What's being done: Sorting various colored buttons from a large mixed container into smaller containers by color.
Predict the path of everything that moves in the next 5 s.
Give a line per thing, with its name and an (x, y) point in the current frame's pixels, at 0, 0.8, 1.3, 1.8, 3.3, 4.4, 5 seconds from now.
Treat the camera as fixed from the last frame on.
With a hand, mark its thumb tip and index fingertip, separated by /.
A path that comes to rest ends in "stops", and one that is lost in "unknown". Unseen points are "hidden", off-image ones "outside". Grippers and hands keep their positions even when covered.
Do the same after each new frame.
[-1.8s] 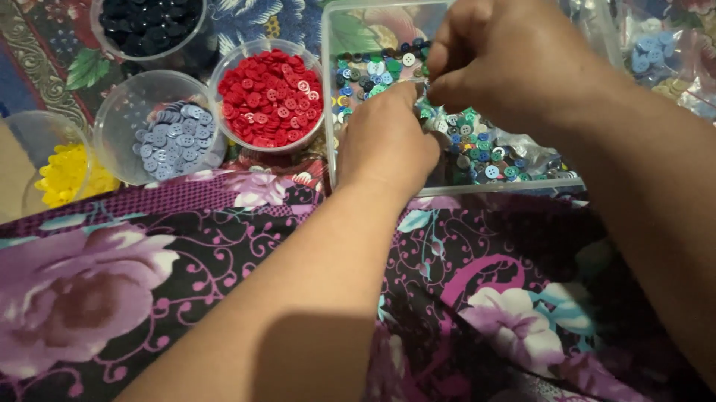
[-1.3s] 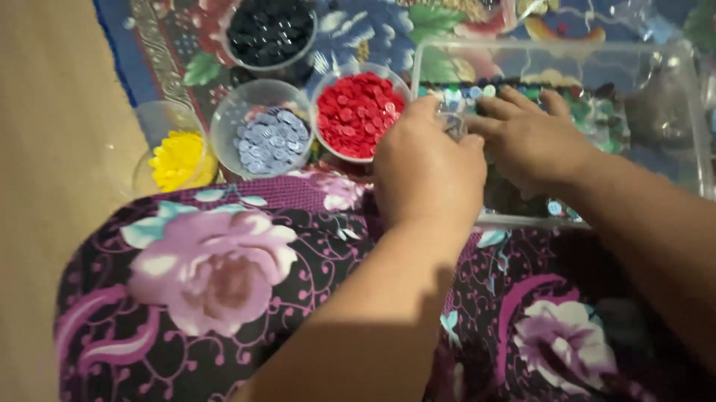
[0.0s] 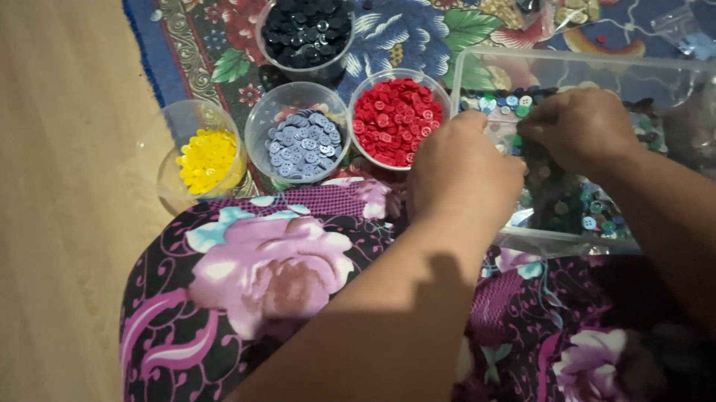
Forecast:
small clear zip bag with buttons: (500, 138) (510, 142) (516, 147) (518, 145) (516, 141) (515, 143) (514, 147)
left hand: (502, 165)/(484, 139) (513, 166)/(498, 152) (522, 172)/(504, 138) (521, 170)/(515, 128) (519, 166)/(502, 147) (522, 163)/(503, 143) (522, 166)/(499, 148)
right hand: (530, 131)/(533, 123) (531, 116)/(518, 128) (508, 129)/(515, 127) (506, 123)/(509, 116) (531, 132)/(511, 123) (508, 131)/(506, 128) (494, 138)/(498, 132)

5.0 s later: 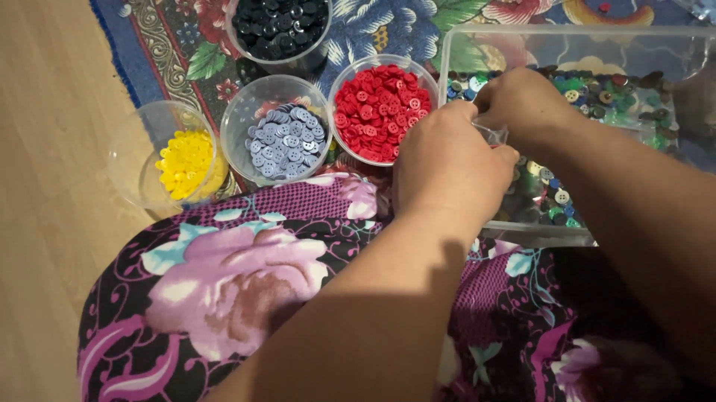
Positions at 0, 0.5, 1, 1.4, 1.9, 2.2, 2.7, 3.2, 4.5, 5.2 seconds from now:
small clear zip bag with buttons: (491, 134) (490, 134) (493, 134) (496, 134) (504, 123) (514, 123) (509, 124) (494, 114) (501, 115) (500, 115)
left hand: (500, 153)/(477, 136) (498, 157)/(473, 129) (502, 155)/(478, 120) (504, 154)/(481, 128) (509, 152)/(485, 103) (508, 149)/(496, 97) (490, 153)/(494, 125) (494, 136)/(481, 88) (496, 140)/(485, 100) (494, 142)/(483, 98)
right hand: (478, 125)/(482, 118) (487, 120)/(490, 121) (476, 110)/(471, 109) (485, 116)/(488, 111) (568, 100)/(564, 93) (557, 93)/(550, 91) (563, 121)/(532, 107) (541, 196)/(537, 191) (591, 102)/(597, 106) (604, 97)/(593, 98)

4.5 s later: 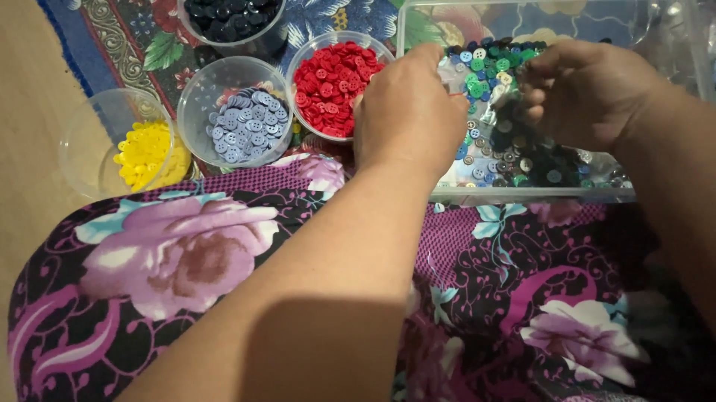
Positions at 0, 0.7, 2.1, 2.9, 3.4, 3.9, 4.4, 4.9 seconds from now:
left hand: (449, 101)/(437, 62) (448, 103)/(436, 61) (455, 107)/(442, 63) (454, 104)/(440, 65) (453, 96)/(436, 53) (451, 96)/(433, 49) (452, 97)/(434, 53) (451, 96)/(435, 55)
right hand: (541, 64)/(547, 67) (551, 55)/(541, 58) (517, 112)/(514, 100) (494, 109)/(491, 111) (473, 118)/(478, 109) (472, 91)/(461, 94) (475, 111)/(470, 101) (469, 111)/(473, 108)

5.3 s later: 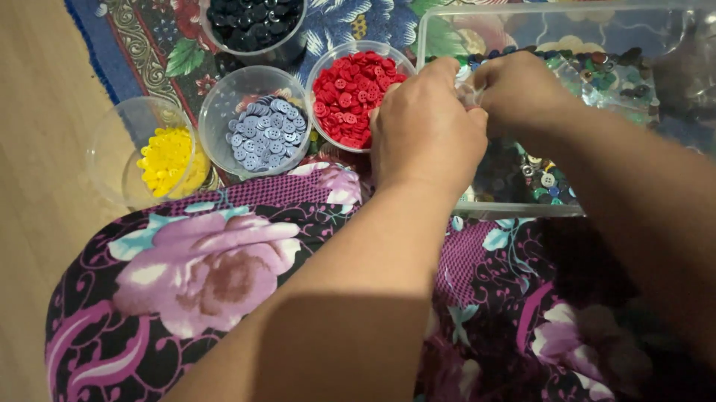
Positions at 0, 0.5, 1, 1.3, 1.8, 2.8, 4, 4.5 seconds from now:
small clear zip bag with buttons: (469, 89) (470, 93) (466, 91) (469, 96) (472, 97) (468, 95) (475, 107) (474, 102)
left hand: (469, 115)/(452, 71) (468, 118)/(454, 72) (459, 120)/(457, 70) (467, 122)/(458, 85) (470, 123)/(460, 93) (468, 120)/(459, 70) (468, 132)/(464, 86) (468, 133)/(463, 82)
right hand: (472, 104)/(467, 106) (475, 116)/(471, 117) (485, 73)/(483, 84) (500, 83)/(469, 72) (498, 79)/(480, 67) (497, 141)/(498, 125) (499, 165)/(499, 153) (504, 94)/(502, 104)

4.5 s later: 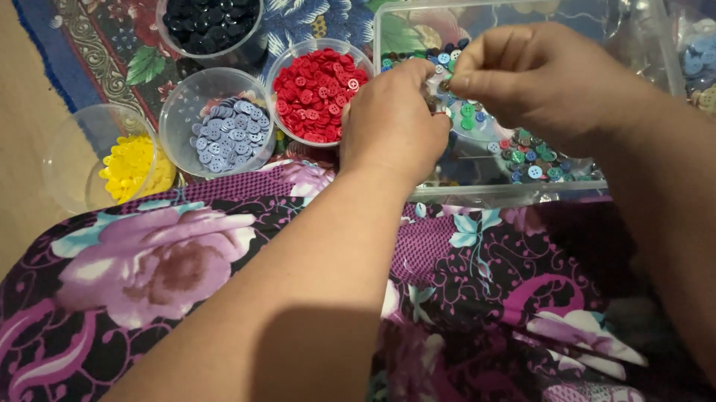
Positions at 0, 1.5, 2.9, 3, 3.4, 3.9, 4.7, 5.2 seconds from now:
left hand: (434, 120)/(427, 70) (434, 118)/(425, 75) (430, 123)/(426, 79) (430, 124)/(426, 79) (423, 129)/(437, 94) (431, 131)/(428, 87) (426, 124)/(433, 87) (429, 130)/(428, 82)
right hand: (464, 79)/(463, 89) (482, 126)/(480, 120) (490, 68)/(494, 73) (472, 83)/(474, 84) (442, 105)/(449, 114) (517, 100)/(527, 96) (443, 97)/(444, 99) (512, 104)/(521, 100)

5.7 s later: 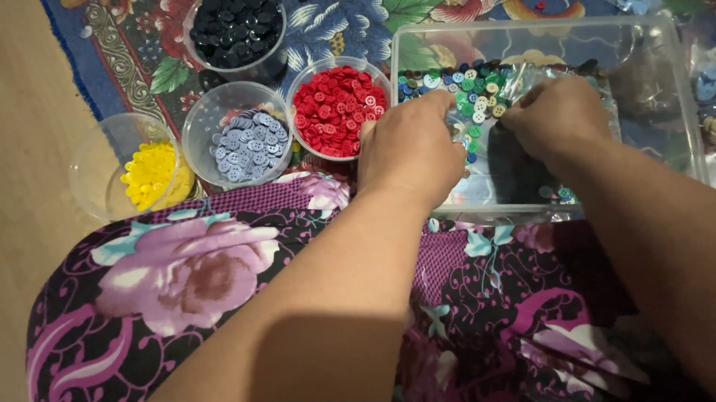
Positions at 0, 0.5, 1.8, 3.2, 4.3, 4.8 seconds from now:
small clear zip bag with buttons: (455, 123) (454, 120) (501, 123) (455, 133) (475, 123) (494, 132)
left hand: (448, 149)/(446, 103) (437, 153)/(454, 135) (484, 135)/(475, 109) (452, 130)/(456, 124) (472, 141)/(470, 113) (481, 161)/(468, 143)
right hand: (511, 119)/(523, 124) (460, 129)/(464, 137) (530, 122)/(516, 110) (536, 119)/(528, 105) (497, 150)/(497, 159) (516, 138)/(507, 141)

